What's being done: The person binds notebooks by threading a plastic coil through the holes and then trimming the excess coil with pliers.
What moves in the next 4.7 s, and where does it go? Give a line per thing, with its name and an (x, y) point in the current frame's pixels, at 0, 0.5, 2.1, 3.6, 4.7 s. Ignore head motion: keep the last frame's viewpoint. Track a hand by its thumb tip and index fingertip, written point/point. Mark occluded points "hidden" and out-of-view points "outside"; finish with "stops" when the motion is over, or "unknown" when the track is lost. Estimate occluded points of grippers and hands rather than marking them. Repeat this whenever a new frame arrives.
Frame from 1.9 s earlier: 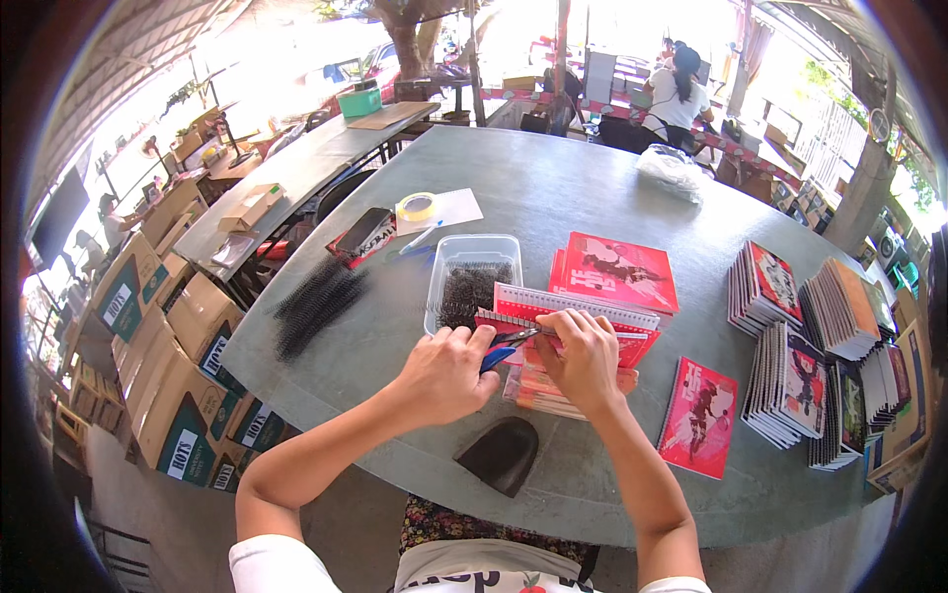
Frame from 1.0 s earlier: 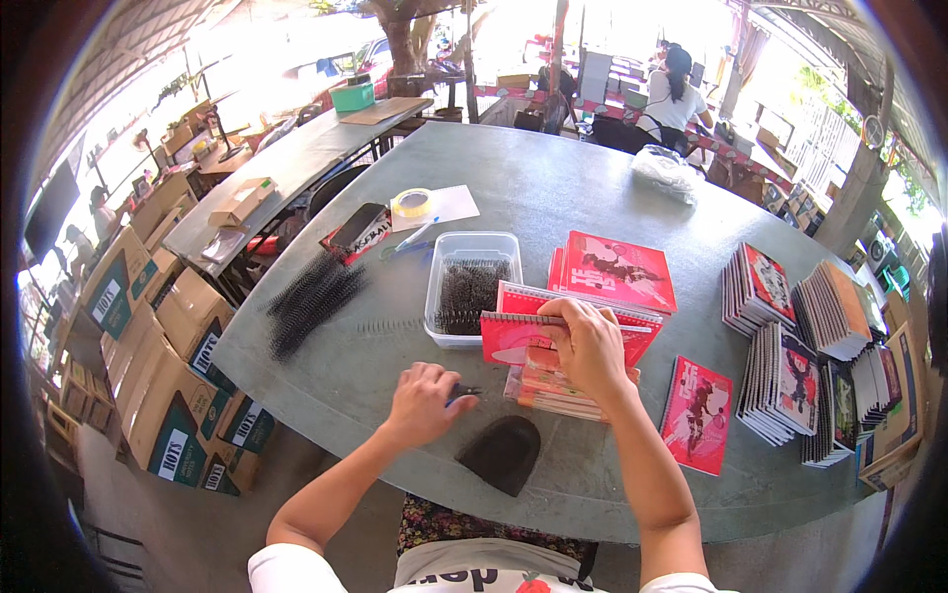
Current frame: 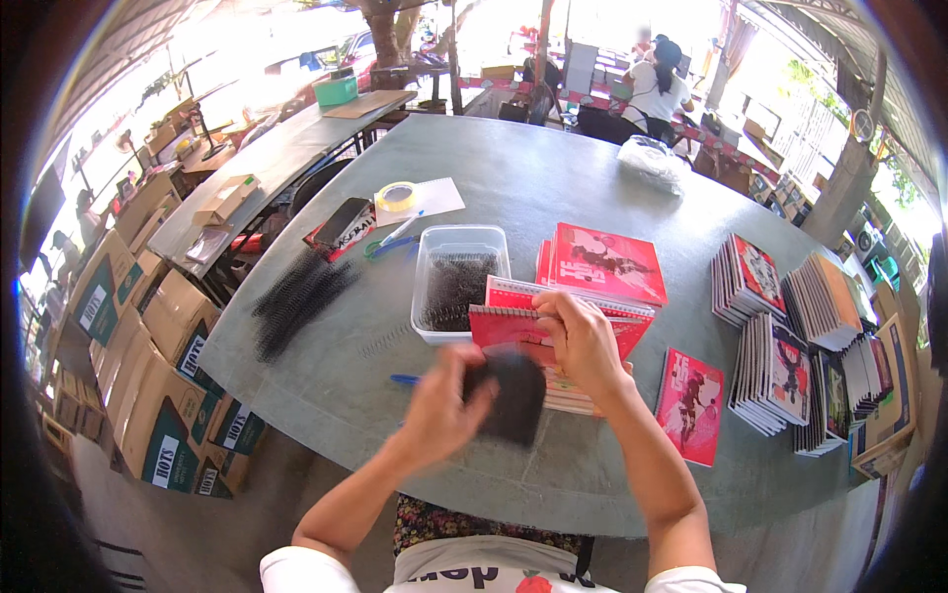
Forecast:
blue-handled pliers: (406, 381) (406, 381) (406, 381) (406, 381) (457, 332)
black rubber pad: (508, 394) (520, 364) (600, 334) (556, 447) (556, 447)
pink tennis notebook: (521, 332) (551, 339) (552, 341) (513, 341) (515, 333)
black plastic spiral coil: (507, 311) (545, 325) hidden (506, 327) (502, 288)
left hand: (491, 391)/(474, 361) (506, 331)/(507, 316) (589, 324)/(599, 313) (615, 358)/(622, 346) (462, 358)/(462, 342)
right hand: (547, 323)/(535, 305) (588, 340)/(579, 322) (624, 326)/(594, 340) (607, 364)/(607, 348) (486, 297)/(497, 286)

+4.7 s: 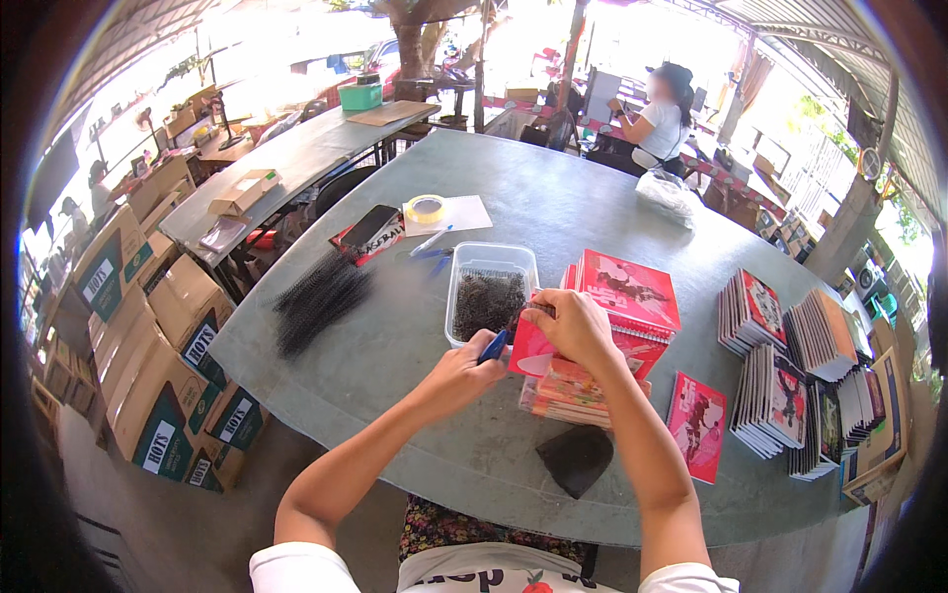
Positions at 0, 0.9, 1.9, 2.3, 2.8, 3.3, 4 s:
blue-handled pliers: (495, 344) (496, 329) (409, 400) (394, 399) stops
pink tennis notebook: (545, 350) (542, 349) (694, 430) (686, 432) (685, 425) (695, 416) (695, 416)
pink tennis notebook: (630, 348) (630, 348) (630, 348) (630, 348) (630, 348) (630, 348) (561, 338)
black plastic spiral coil: (536, 307) (538, 302) (663, 412) (652, 422) (654, 416) (670, 403) (670, 403)
left hand: (500, 369)/(497, 354) (498, 335)/(510, 342) (401, 408)/(390, 378) (304, 358)/(297, 341) (296, 341)/(289, 333) (288, 354)/(280, 343) (308, 352)/(299, 349)
right hand: (526, 314)/(535, 305) (529, 308)/(540, 304) (719, 442)/(718, 427) (712, 448)/(713, 435) (713, 436)/(712, 422) (746, 555)/(789, 531) (565, 323)/(572, 310)

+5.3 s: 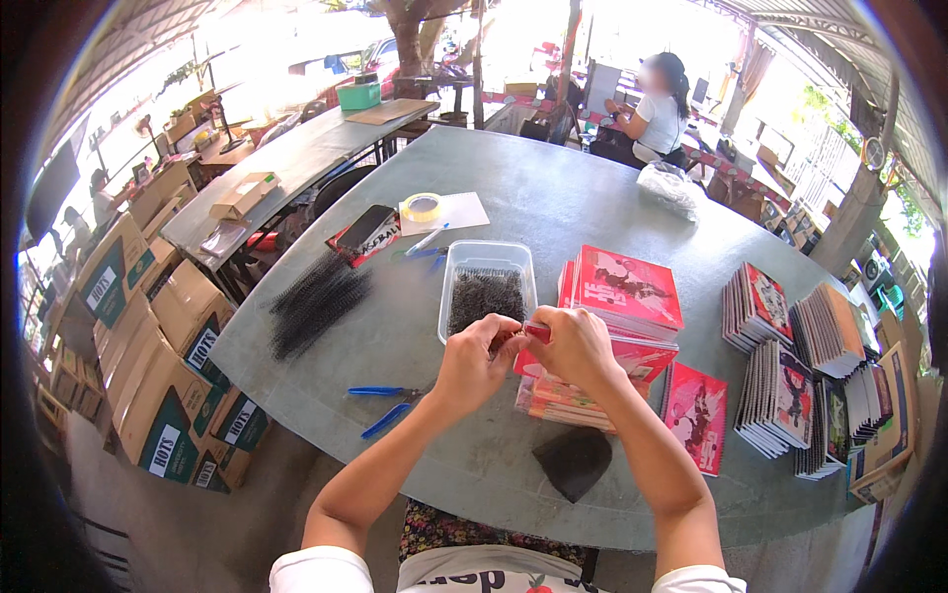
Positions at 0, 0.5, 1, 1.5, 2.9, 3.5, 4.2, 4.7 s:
black rubber pad: (573, 461) (573, 461) (573, 461) (573, 461) (508, 332) (536, 373) (559, 347) (561, 327)
pink tennis notebook: (615, 359) (566, 352) (604, 354) (614, 349) (552, 356) (563, 358) (591, 356) (598, 347)
black plastic spiral coil: (511, 332) (491, 326) (498, 330) (428, 341) (426, 300) (475, 307) (591, 343) (602, 336)
left hand: (521, 340)/(514, 330) (491, 334)/(494, 318) (486, 337)/(493, 313) (535, 383)/(531, 362) (490, 340)/(506, 320) (504, 343)/(519, 321) (536, 319)/(547, 294) (563, 336)/(570, 312)
right hand: (526, 337)/(538, 332) (541, 336)/(534, 315) (522, 331)/(525, 324) (521, 323)/(524, 311) (578, 352)/(578, 342) (574, 348)/(573, 342) (630, 362)/(625, 359) (639, 343)/(628, 344)

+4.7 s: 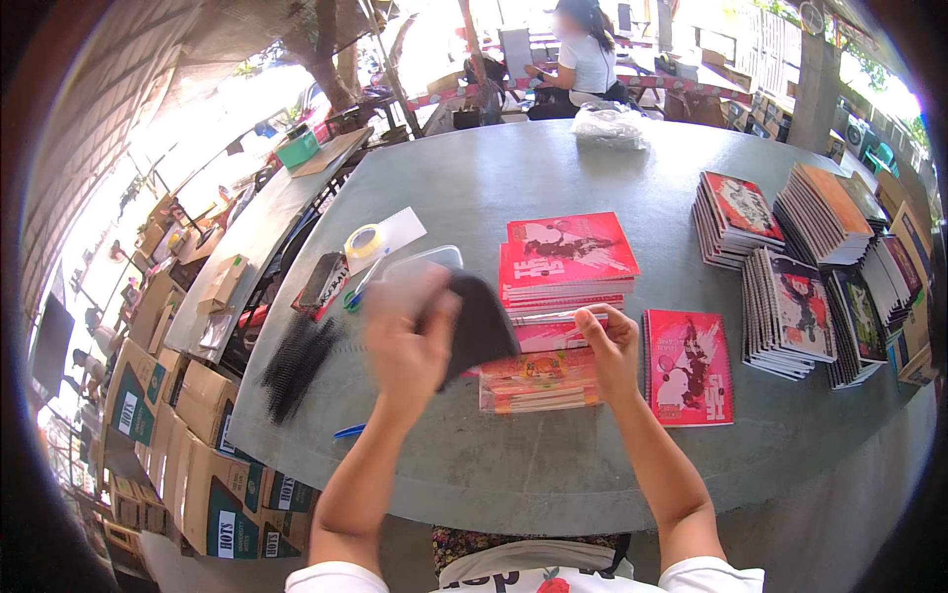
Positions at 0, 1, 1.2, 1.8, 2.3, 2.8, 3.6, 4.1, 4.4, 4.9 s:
blue-handled pliers: (351, 431) (351, 431) (351, 431) (351, 431) (351, 431) (364, 414) (392, 377) (388, 355) (380, 348) (400, 343)
black rubber pad: (477, 326) (521, 366) (541, 382) (561, 434) (554, 429) stops
pink tennis notebook: (536, 331) (571, 333) (544, 330) (525, 353) (492, 349) (494, 351) (427, 368) (425, 368) (430, 363) (437, 367)
black plastic spiral coil: (536, 317) (556, 320) (527, 314) (503, 340) (482, 334) (494, 333) (419, 324) (420, 323) (425, 312) (431, 313)
left hand: (481, 335)/(478, 309) (501, 331)/(503, 305) (531, 336)/(536, 315) (566, 401)/(571, 382) (592, 332)/(591, 322) (419, 426)/(414, 390) (429, 375)/(439, 365) (430, 359)/(433, 363) (422, 347)/(420, 353) (439, 358)/(431, 339)
right hand: (579, 312)/(570, 317) (582, 314)/(564, 318) (592, 308)/(556, 327) (566, 334)/(554, 322) (575, 343)/(572, 342) (579, 330)/(586, 299) (440, 322)/(449, 310) (440, 323)/(447, 312) (443, 313)/(453, 305) (451, 315)/(460, 309)

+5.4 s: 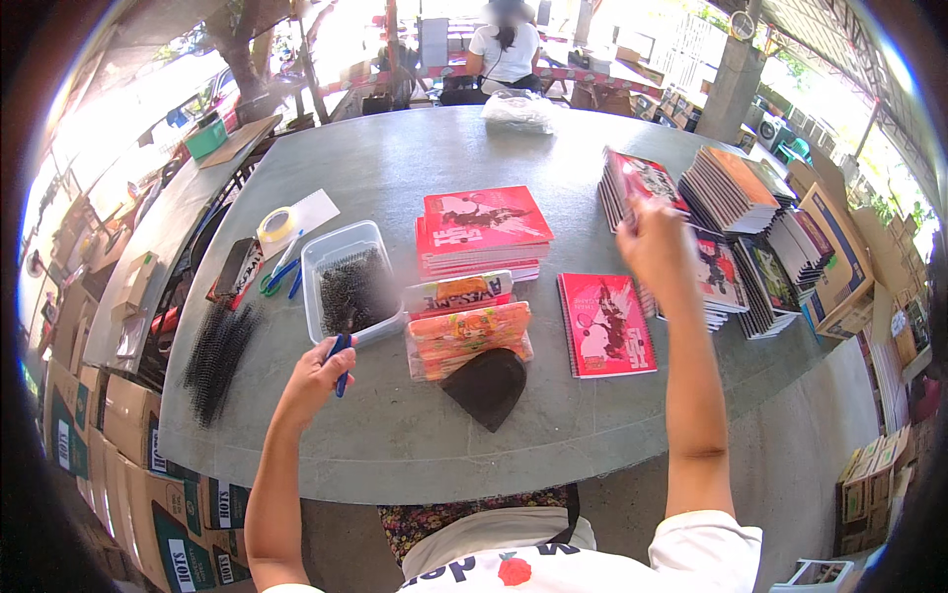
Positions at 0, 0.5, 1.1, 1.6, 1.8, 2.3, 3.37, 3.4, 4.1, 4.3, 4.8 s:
blue-handled pliers: (341, 356) (352, 352) (333, 394) (328, 403) (305, 409) stops
pink tennis notebook: (637, 215) (611, 323) stops
pink tennis notebook: hidden hidden hidden hidden (501, 222) (473, 240) (446, 305) (446, 305) (445, 310) (445, 309) (457, 301)
pink tennis notebook: (486, 218) (486, 218) (486, 218) (492, 217) (498, 210) (468, 175) (450, 270) stops
black plastic spiral coil: (487, 298) (565, 312) (567, 325) stops
black plastic spiral coil: hidden hidden hidden hidden hidden hidden hidden hidden (287, 317) (352, 331) (358, 313)
left hand: (345, 352)/(350, 347) (357, 365)/(355, 356) (353, 416)/(328, 392) (344, 419)/(314, 397) (344, 398)/(316, 370) (415, 256)/(400, 233) (211, 403)/(209, 408) (211, 401)/(209, 406) (287, 326)/(292, 317) (356, 330)/(354, 314) (364, 311)/(356, 299)
right hand: (616, 230)/(626, 215) (561, 323)/(571, 307) (455, 271)/(426, 245) (465, 267)/(449, 257) (476, 248)/(450, 243) (544, 245)/(553, 212) (497, 253)/(503, 221) (474, 265)/(475, 229) (414, 332)/(390, 311) (405, 323)/(394, 303) (382, 316)/(391, 304)

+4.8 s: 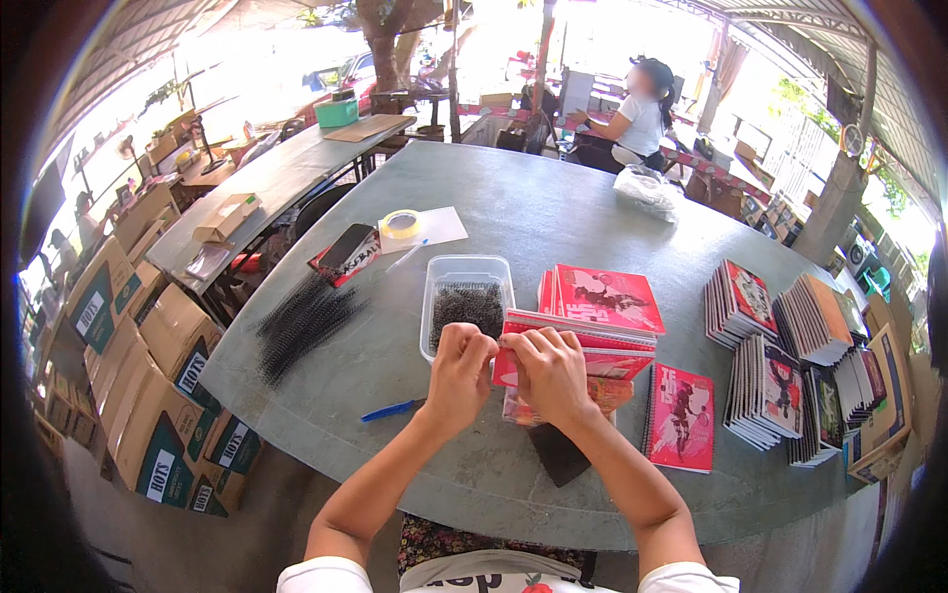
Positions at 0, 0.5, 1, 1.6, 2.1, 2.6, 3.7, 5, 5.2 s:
black rubber pad: (560, 454) (560, 454) (565, 463) (509, 381) (524, 385) (555, 389) (612, 369) (575, 483) (575, 483)
pink tennis notebook: (575, 363) (585, 361) (570, 368) (550, 372) (558, 370) (580, 371) (607, 368) (543, 374) (528, 371)
black plastic spiral coil: (486, 345) (462, 347) (442, 367) (429, 358) (447, 324) (568, 355) (588, 344) (537, 360) (536, 357)
left hand: (492, 345)/(489, 332) (470, 343)/(467, 334) (555, 448)/(557, 410) (481, 370)/(488, 345) (509, 353)/(518, 333) (546, 359)/(552, 344) (582, 341)/(588, 325) (598, 383)/(596, 363) (616, 380)/(625, 362)
right hand: (505, 354)/(516, 346) (497, 346)/(505, 340) (510, 355)/(509, 340) (563, 363)/(552, 351) (570, 357)/(562, 347) (606, 365)/(604, 359) (637, 339)/(609, 349) (615, 380)/(611, 366) (615, 384)/(610, 371)

